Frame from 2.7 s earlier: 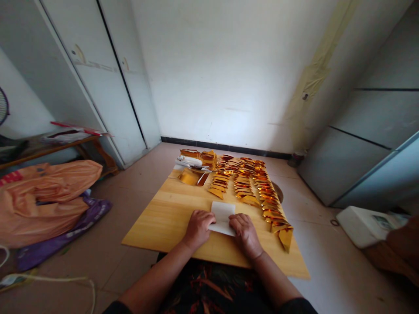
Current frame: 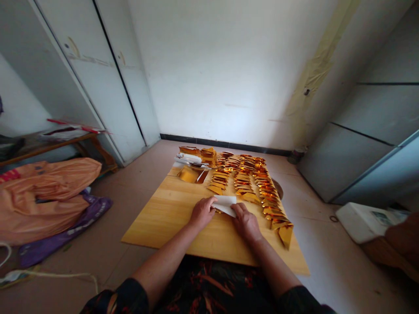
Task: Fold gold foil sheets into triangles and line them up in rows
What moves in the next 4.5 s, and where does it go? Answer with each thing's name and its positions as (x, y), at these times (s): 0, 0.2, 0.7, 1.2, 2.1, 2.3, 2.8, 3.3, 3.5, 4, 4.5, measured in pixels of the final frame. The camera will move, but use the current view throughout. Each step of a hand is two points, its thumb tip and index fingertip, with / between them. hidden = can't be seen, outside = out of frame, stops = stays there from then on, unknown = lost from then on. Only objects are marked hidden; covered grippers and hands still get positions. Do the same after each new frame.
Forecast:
left hand: (211, 209)/(217, 201) (211, 209)/(218, 203) (212, 209)/(220, 207) (213, 208)/(219, 207) (219, 217)/(224, 217) (218, 218)/(224, 214) (220, 216)/(226, 212) (226, 214)/(229, 211) (228, 213)/(232, 212) (229, 214)/(226, 216) (229, 214)/(225, 217)
right hand: (236, 217)/(230, 209) (237, 215)/(231, 209) (233, 212)/(229, 211) (231, 214)/(229, 217) (229, 216)/(229, 219) (229, 217)/(229, 219) (242, 215)/(237, 209) (237, 215)/(236, 210) (237, 215)/(237, 210) (238, 215)/(238, 213) (239, 215)/(236, 210)

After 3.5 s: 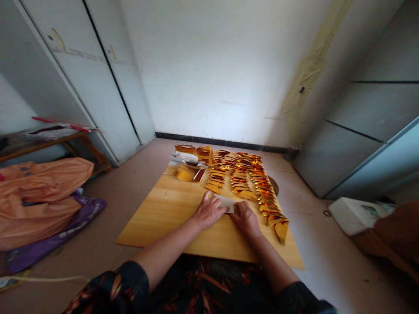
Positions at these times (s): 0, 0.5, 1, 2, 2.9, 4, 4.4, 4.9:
left hand: (225, 211)/(229, 210) (226, 212)/(223, 213) (226, 211)/(222, 215) (224, 215)/(227, 216) (222, 215)/(227, 214) (219, 224)/(225, 214) (209, 216)/(216, 205) (211, 209)/(216, 198)
right hand: (234, 212)/(234, 208) (235, 212)/(235, 210) (235, 212)/(233, 207) (235, 212)/(230, 210) (232, 212)/(227, 208) (231, 207)/(229, 203) (232, 206)/(228, 200) (232, 205)/(227, 199)

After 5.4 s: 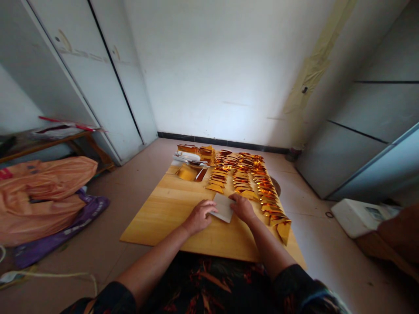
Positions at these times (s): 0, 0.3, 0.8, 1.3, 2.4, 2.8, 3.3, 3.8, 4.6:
left hand: (207, 216)/(218, 212) (208, 209)/(216, 203) (208, 207)/(211, 200) (214, 212)/(219, 208) (215, 209)/(217, 206) (215, 210)/(217, 206) (212, 211)/(218, 208) (211, 212)/(218, 208) (208, 210)/(215, 207)
right hand: (235, 206)/(229, 199) (235, 205)/(229, 199) (235, 204)/(230, 198) (235, 204)/(230, 198) (233, 209)/(228, 205) (234, 216)/(228, 211) (233, 213)/(229, 212) (235, 217)/(227, 213) (231, 218)/(227, 216)

